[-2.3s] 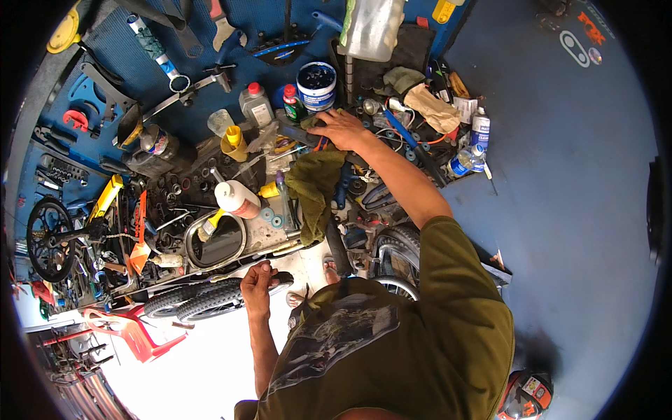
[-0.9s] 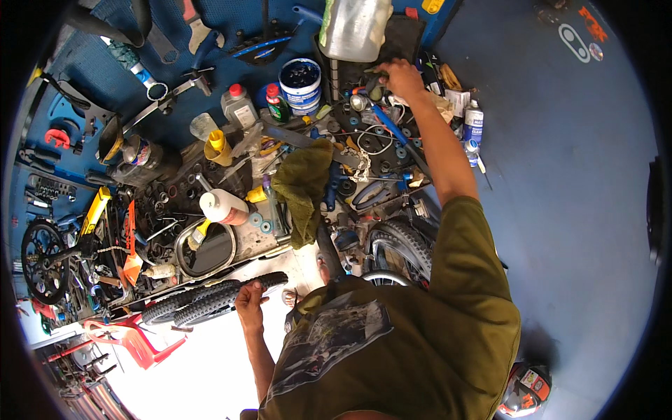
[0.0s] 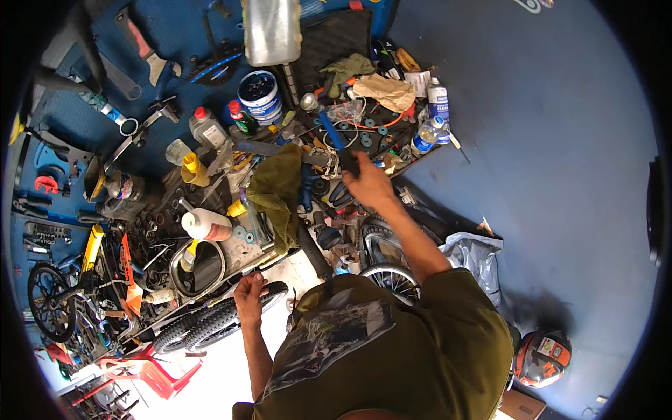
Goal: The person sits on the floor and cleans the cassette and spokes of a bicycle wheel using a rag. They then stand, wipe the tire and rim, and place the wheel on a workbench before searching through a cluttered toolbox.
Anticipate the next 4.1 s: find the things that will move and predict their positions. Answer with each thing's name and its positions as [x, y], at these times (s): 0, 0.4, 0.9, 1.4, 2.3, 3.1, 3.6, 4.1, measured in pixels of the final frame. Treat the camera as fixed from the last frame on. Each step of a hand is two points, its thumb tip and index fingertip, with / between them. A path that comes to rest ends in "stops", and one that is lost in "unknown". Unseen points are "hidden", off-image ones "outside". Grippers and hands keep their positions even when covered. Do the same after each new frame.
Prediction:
small metal ring bearing: [258, 277] [264, 275] [264, 277] [260, 287] [256, 297] [256, 290] stops
long blue tool with black grip: [338, 145] [324, 140] [325, 149] stops
crumpled brown paper bag: [384, 91] [384, 91] [384, 91] [384, 91] [391, 79] [392, 51] [389, 75] [389, 75]
small clear plastic bag: [345, 111] [345, 111] [345, 111] [348, 110] [283, 120] stops
small olive and grey cloth: [348, 71] [348, 71] [348, 71] [348, 71] [348, 71] [348, 71] [343, 72] [307, 104]
white charger with cable: hidden hidden hidden hidden [359, 87] [378, 79] [378, 79] hidden
left hand: [257, 275]/[261, 278] [265, 273]/[268, 279] [264, 275]/[266, 280] [261, 284]/[264, 288] [256, 293]/[258, 299] [255, 286]/[257, 295] [258, 283]/[258, 289] [261, 286]/[260, 292]
right hand: [347, 173]/[357, 153] [318, 170]/[333, 152] [354, 110]/[367, 107] [338, 109]/[336, 97] [370, 91]/[365, 83] [376, 66]/[377, 65] [324, 90]/[333, 73] [304, 78]/[306, 88]

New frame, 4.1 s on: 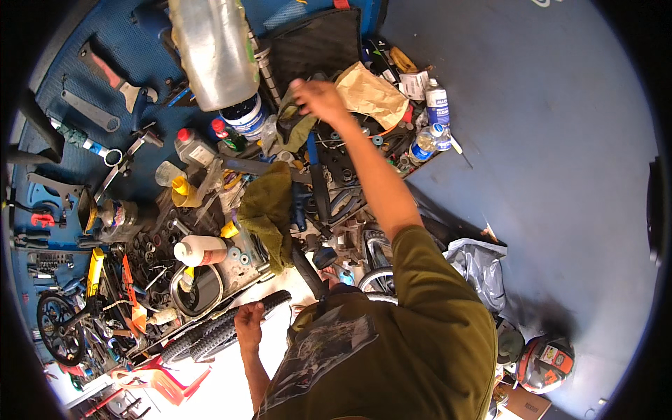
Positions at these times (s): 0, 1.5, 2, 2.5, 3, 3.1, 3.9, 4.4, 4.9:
small metal ring bearing: [258, 307] [259, 314] [260, 315] [262, 314] [264, 313] [265, 312] [265, 307] [266, 314] [268, 316]
white charger with cable: hidden [366, 80] [348, 79] hidden hidden hidden [351, 78] stops
left hand: [260, 304]/[260, 309] [263, 311]/[261, 316] [266, 311]/[264, 319] [268, 309]/[266, 316] [270, 307]/[268, 312] [270, 307]/[269, 312] [270, 303]/[269, 307] [271, 309]/[270, 315] [273, 310]/[272, 317]
right hand: [291, 88]/[295, 97] [379, 103]/[377, 102] [336, 93]/[342, 94] [303, 61]/[314, 60] [305, 86]/[321, 82] [316, 80]/[332, 79] [369, 157]/[366, 143] [377, 127]/[375, 115] [352, 122]/[358, 114]

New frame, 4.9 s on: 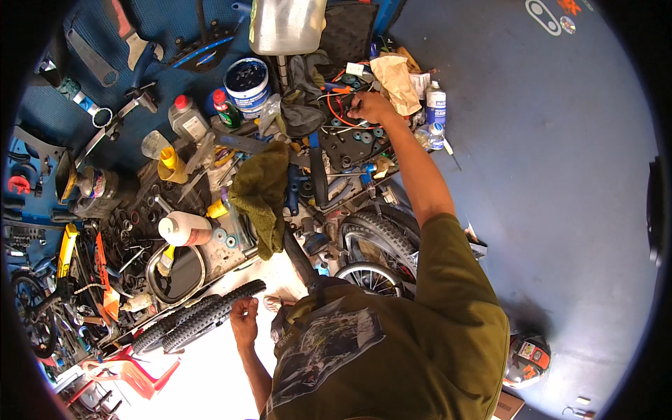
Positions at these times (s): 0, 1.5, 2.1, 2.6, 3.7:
small metal ring bearing: [250, 306] [254, 246] [232, 289] [254, 242] [253, 228]
crumpled brown paper bag: [396, 83] [396, 83] [396, 83] [396, 83] [391, 50]
left hand: [255, 299]/[254, 306] [238, 252]/[247, 247] [218, 295]/[225, 292] [241, 248]/[247, 245] [240, 232]/[246, 231]
right hand: [349, 112]/[354, 105] [275, 236]/[272, 208] [361, 150]/[373, 133] [364, 97]/[365, 96] [375, 80]/[374, 78]

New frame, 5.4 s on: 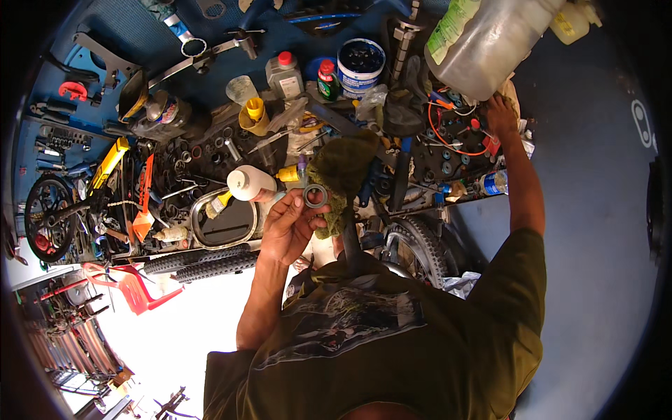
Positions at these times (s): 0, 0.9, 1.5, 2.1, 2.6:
small metal ring bearing: [315, 195] [339, 187] [304, 203] [344, 199] [366, 187]
round blue bearing press adapter: hidden [418, 155] [315, 207] [469, 146] [464, 145]
left hand: [295, 199]/[310, 193] [327, 194]/[332, 175] [300, 214]/[301, 180] [335, 201]/[335, 180] [359, 192]/[359, 176]
right hand: [489, 115]/[485, 110] [414, 182]/[420, 138] [325, 232]/[323, 198] [465, 151]/[480, 149] [490, 95]/[499, 85]

